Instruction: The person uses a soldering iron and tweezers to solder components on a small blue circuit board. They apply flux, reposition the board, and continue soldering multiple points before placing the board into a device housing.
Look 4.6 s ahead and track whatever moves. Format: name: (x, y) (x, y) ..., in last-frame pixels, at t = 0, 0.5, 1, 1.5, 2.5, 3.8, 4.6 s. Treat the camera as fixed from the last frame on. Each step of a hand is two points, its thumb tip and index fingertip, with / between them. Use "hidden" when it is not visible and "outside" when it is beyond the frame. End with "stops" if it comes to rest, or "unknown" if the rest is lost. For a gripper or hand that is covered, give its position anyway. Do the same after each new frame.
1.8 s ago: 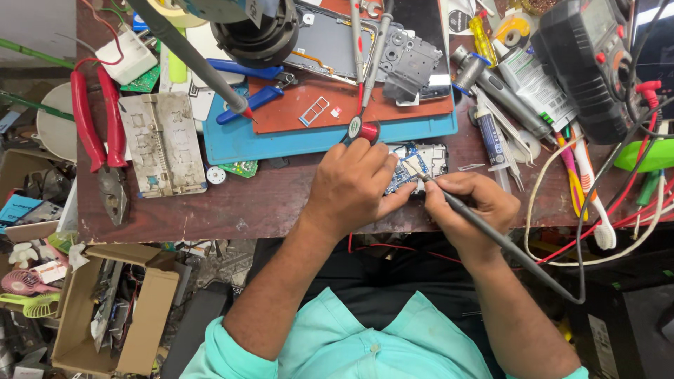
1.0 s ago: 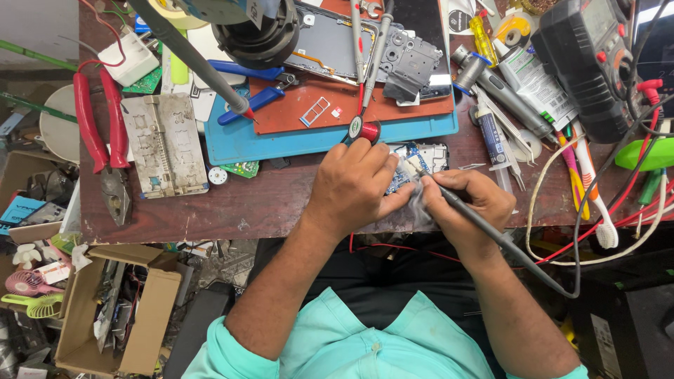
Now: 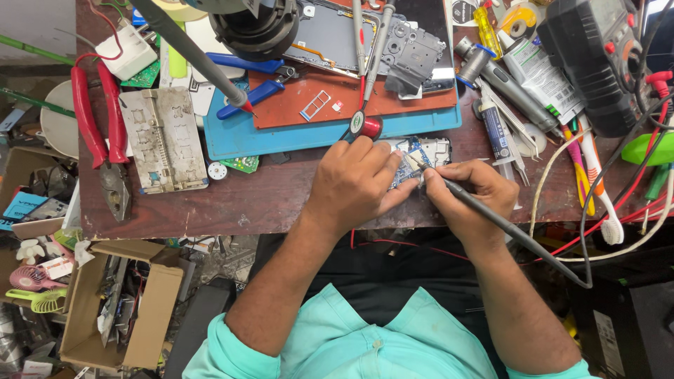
grey soldering iron: (463, 196) (469, 197) (481, 190) (449, 195) (470, 199) stops
right hand: (433, 172)/(441, 169) (435, 170)/(444, 168) (455, 162)/(459, 157) (418, 166)/(422, 160) (445, 169)/(443, 155) (436, 173)/(443, 170) (438, 169)/(444, 169)

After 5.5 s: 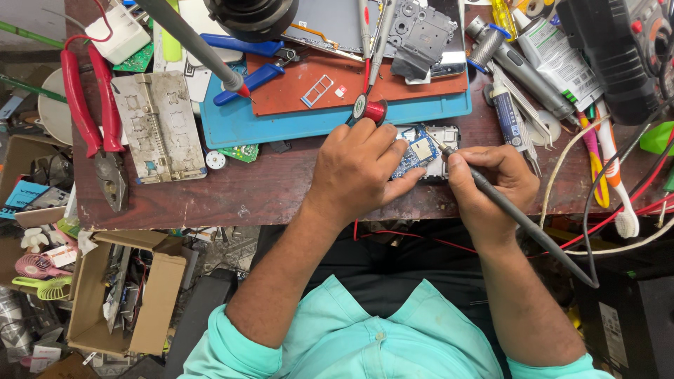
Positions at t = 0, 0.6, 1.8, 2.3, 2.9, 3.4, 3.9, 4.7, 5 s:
small thin metal blade: hidden hidden hidden hidden hidden (472, 182) (483, 201) hidden hidden
left hand: (418, 173)/(400, 145) (417, 175)/(401, 147) (414, 176)/(400, 150) (411, 176)/(396, 151) (409, 175)/(396, 151) (411, 171)/(398, 149) (393, 152)/(399, 134) (389, 151)/(387, 152) (388, 154)/(388, 150)

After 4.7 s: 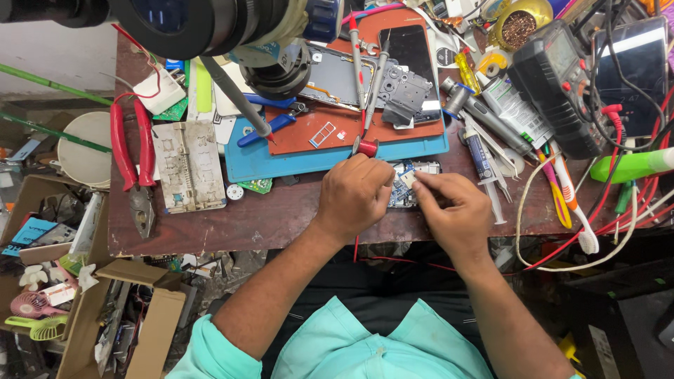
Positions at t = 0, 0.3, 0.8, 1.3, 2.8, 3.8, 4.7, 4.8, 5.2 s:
small red wire spool: (364, 147) (364, 147) (364, 147) (364, 147) (354, 137) (326, 121) stops
left hand: (386, 183)/(384, 184) (385, 185)/(385, 182) (386, 187)/(385, 184) (387, 189)/(387, 184) (373, 163)/(369, 162) (413, 173)/(411, 159) (403, 164)/(396, 160) (400, 162)/(393, 158) (406, 181)/(394, 168)
right hand: (418, 185)/(420, 172) (410, 183)/(411, 171) (407, 184)/(407, 172) (406, 183)/(406, 171) (411, 182)/(411, 176) (452, 178)/(454, 175) (412, 193)/(415, 190) (414, 191)/(416, 187) (422, 174)/(429, 161)

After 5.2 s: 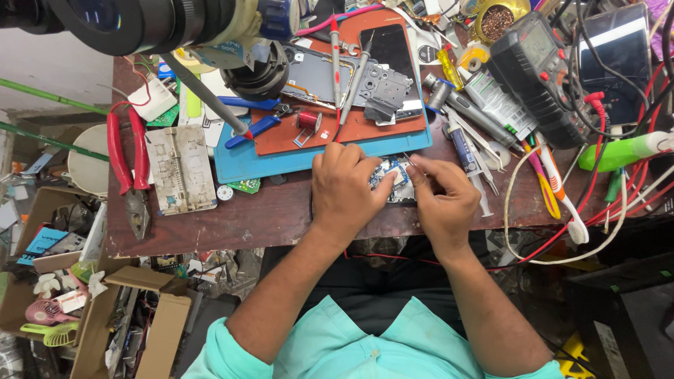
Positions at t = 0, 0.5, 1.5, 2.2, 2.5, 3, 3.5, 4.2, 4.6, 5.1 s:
left hand: (393, 176)/(381, 164) (388, 169)/(383, 167) (388, 172)/(383, 167) (391, 172)/(383, 167) (391, 172)/(384, 162) (390, 170)/(388, 162) (390, 169)/(387, 164) (387, 167)/(383, 165) (386, 165)/(379, 163) (380, 159)/(374, 159)
right hand: (409, 169)/(415, 156) (394, 185)/(394, 171) (394, 169)/(399, 160) (396, 171)/(400, 160) (398, 170)/(401, 160) (395, 171)/(398, 162) (403, 169)/(405, 161) (441, 163)/(446, 151) (419, 169)/(421, 157) (382, 171)/(385, 157)

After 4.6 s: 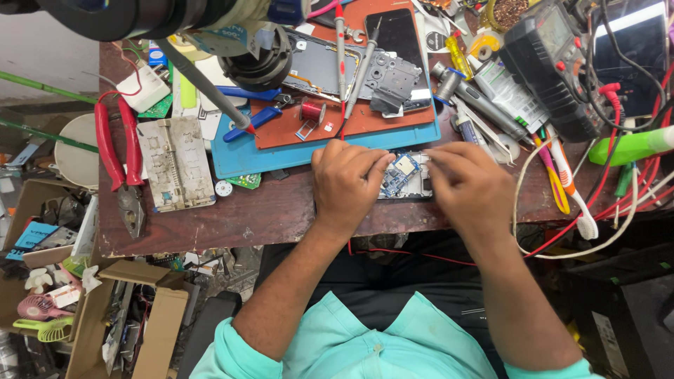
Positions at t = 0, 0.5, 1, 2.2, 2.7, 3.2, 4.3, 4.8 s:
flux syringe with blue label: (469, 134) (469, 134) (469, 134) (469, 134) (469, 134) (548, 121) (484, 86) (472, 93)
left hand: (391, 159)/(384, 158) (385, 154)/(378, 153) (405, 178)/(389, 151) (402, 189)/(393, 142) (406, 196)/(399, 145) (401, 177)/(395, 161) (396, 165)/(389, 165) (392, 159)/(385, 160)
right hand: (425, 164)/(427, 151) (386, 166)/(390, 151) (399, 162)/(404, 152) (412, 180)/(420, 152) (496, 181)/(464, 166) (573, 125)/(572, 91) (583, 66)/(499, 104) (573, 75)/(496, 104)

